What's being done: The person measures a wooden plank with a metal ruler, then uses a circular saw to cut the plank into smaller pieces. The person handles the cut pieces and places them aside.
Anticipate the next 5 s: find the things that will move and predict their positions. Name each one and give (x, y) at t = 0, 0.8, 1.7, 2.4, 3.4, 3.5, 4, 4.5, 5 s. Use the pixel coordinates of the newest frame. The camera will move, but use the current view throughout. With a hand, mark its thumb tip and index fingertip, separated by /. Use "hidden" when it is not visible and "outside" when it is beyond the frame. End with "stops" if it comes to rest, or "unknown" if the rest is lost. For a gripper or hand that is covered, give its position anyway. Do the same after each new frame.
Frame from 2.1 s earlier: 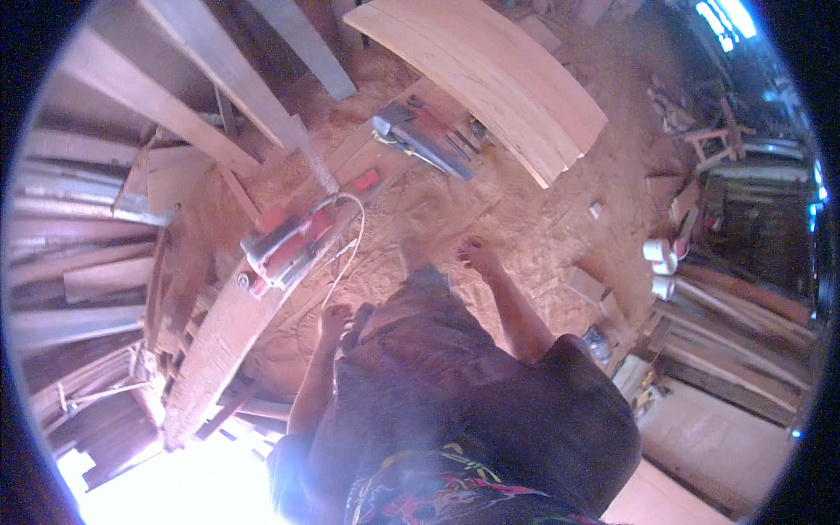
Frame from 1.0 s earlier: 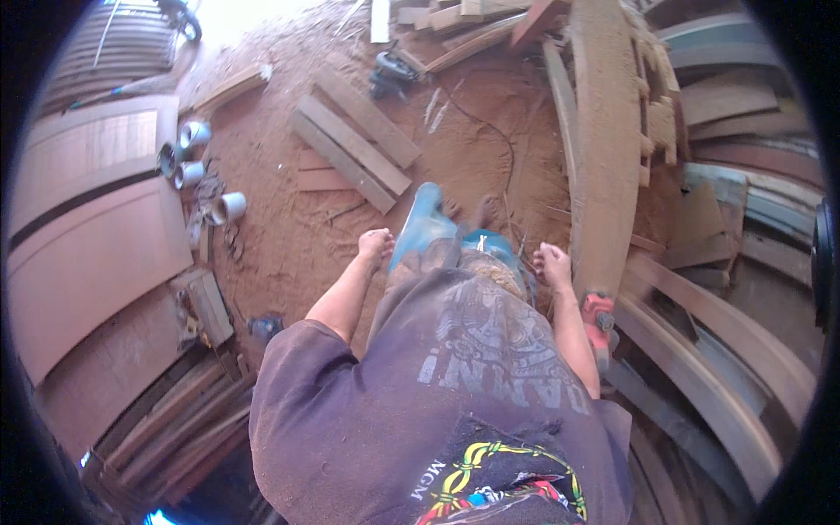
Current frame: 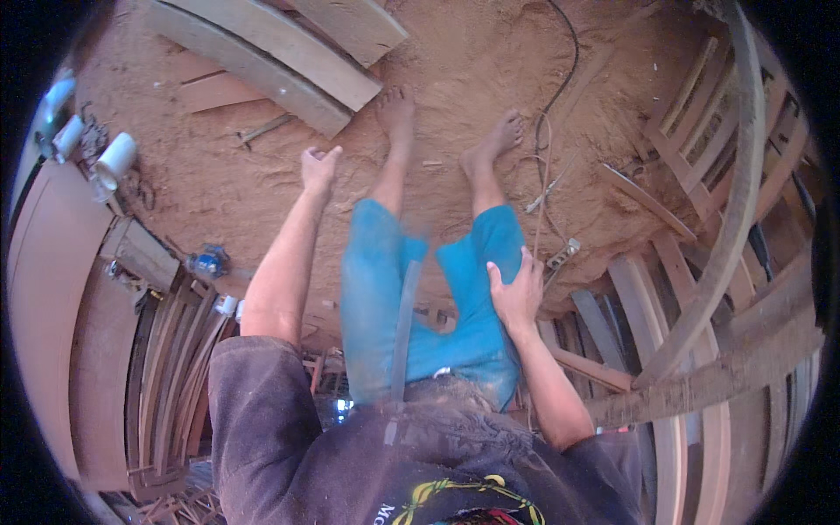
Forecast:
long weathered wooden plank: (249, 66) (224, 149) hidden (766, 362) (786, 314) (786, 306) (768, 302) (813, 281) (779, 276)
left hand: (342, 147)/(316, 149) (282, 232)/(301, 196) outside/(528, 475) (612, 458)/(677, 421) (762, 406)/(792, 315) (781, 387)/(803, 297) unknown
right hand: (494, 267)/(528, 250) (506, 257)/(533, 237) outside/(668, 484) (693, 423)/(680, 389) (677, 394)/(641, 363) (676, 394)/(638, 364) (629, 413)/(591, 381) (666, 396)/(676, 390) (655, 425)/(661, 423)

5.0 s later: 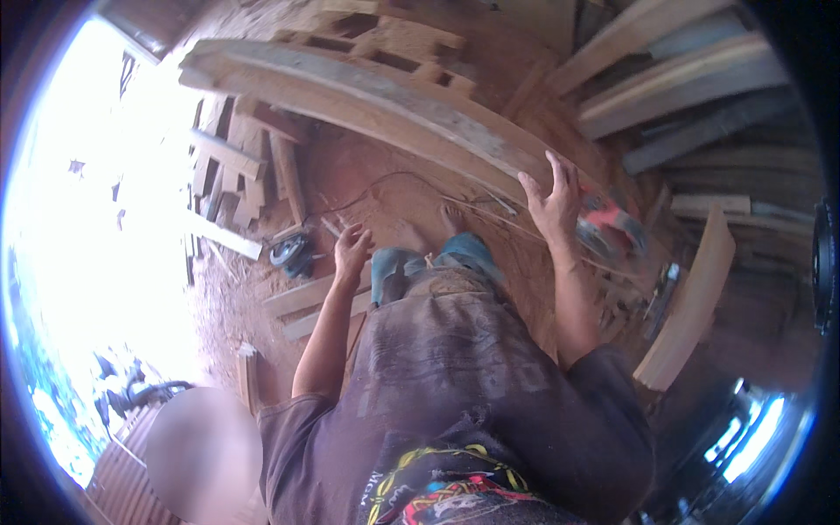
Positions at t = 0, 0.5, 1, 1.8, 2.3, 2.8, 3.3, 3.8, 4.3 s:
long weathered wooden plank: (394, 97) (394, 97) (394, 97) (381, 117) (372, 108) (372, 99) (341, 92) (366, 91) (349, 93)
short-handled sledgehammer: (664, 290) (664, 290) (664, 290) (667, 273) (496, 183) (530, 200) (461, 146) (335, 87) (387, 119)
left hand: (369, 230)/(362, 224) (440, 183)/(432, 145) (416, 160)/(417, 111) (400, 137)/(402, 90) (414, 146)/(427, 98) (318, 119)/(320, 70) (260, 89)/(248, 57) (251, 64)/(257, 69) (257, 65)/(258, 69)
right hand: (524, 176)/(549, 155) (629, 261)/(634, 257) (640, 301)/(648, 306) (658, 285)/(651, 281) (485, 176)/(487, 190) (526, 186)/(526, 196) (447, 127)/(449, 144) (316, 86)/(328, 99) (364, 97)/(375, 111)

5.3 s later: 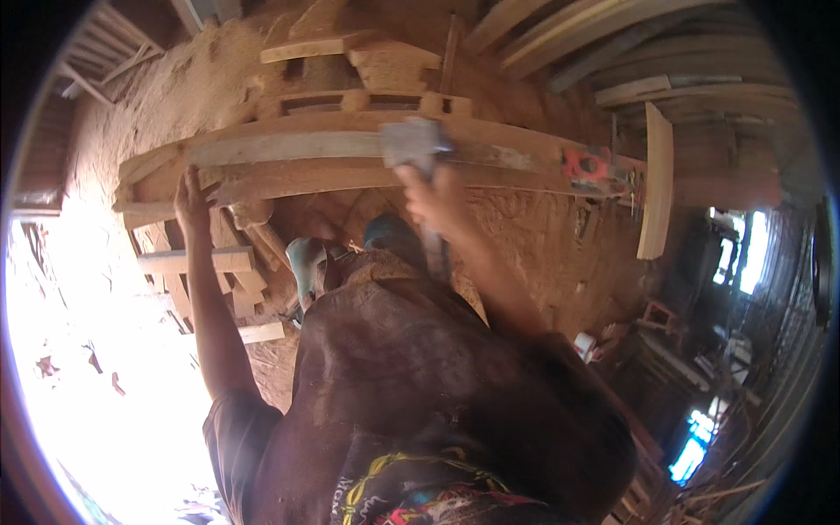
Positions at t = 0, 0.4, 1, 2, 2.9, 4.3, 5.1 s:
long weathered wooden plank: (344, 152) (335, 149) (379, 138) (341, 161) (341, 161) (381, 142) (347, 163)
short-handled sledgehammer: (420, 171) (545, 182) (564, 221) (425, 174) (472, 176) (575, 167) (529, 168)
left hand: (189, 170)/(193, 165) (176, 166)/(154, 167) (333, 155)/(330, 114) (285, 279)/(251, 267) (329, 237)/(316, 206) (355, 166)/(348, 134) (201, 211)/(192, 211)
right hand: (407, 168)/(417, 174) (535, 180)/(539, 183) (566, 212)/(558, 221) (414, 173)/(419, 183) (484, 179)/(489, 182) (575, 158)/(567, 166) (517, 154)/(516, 169)

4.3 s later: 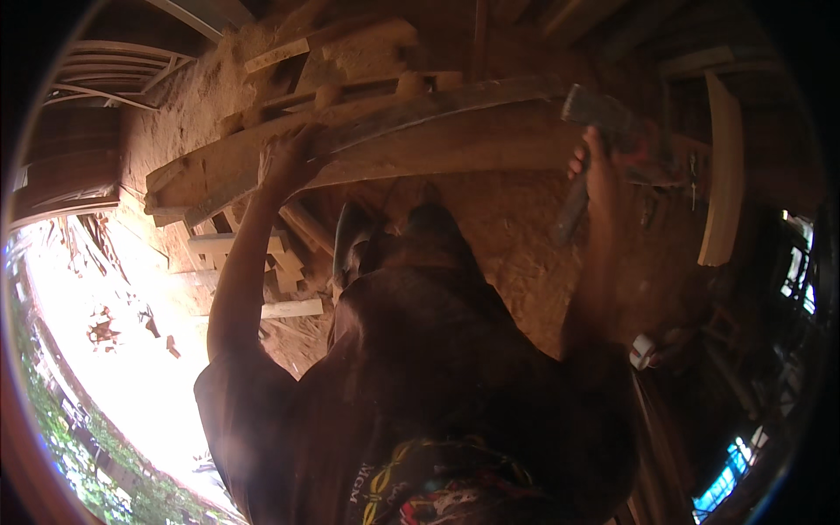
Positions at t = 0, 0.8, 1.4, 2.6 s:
long weathered wooden plank: (367, 127) (343, 150) (389, 145) (341, 100)
short-handled sledgehammer: (591, 138) (521, 141) (281, 189) (519, 309)
left hand: (332, 156)/(323, 125) (207, 208)/(205, 206) (214, 221)/(218, 210) (414, 85)/(390, 51)
right hand: (586, 126)/(582, 137) (502, 124)/(508, 143) (270, 194)/(287, 189) (518, 295)/(516, 295)

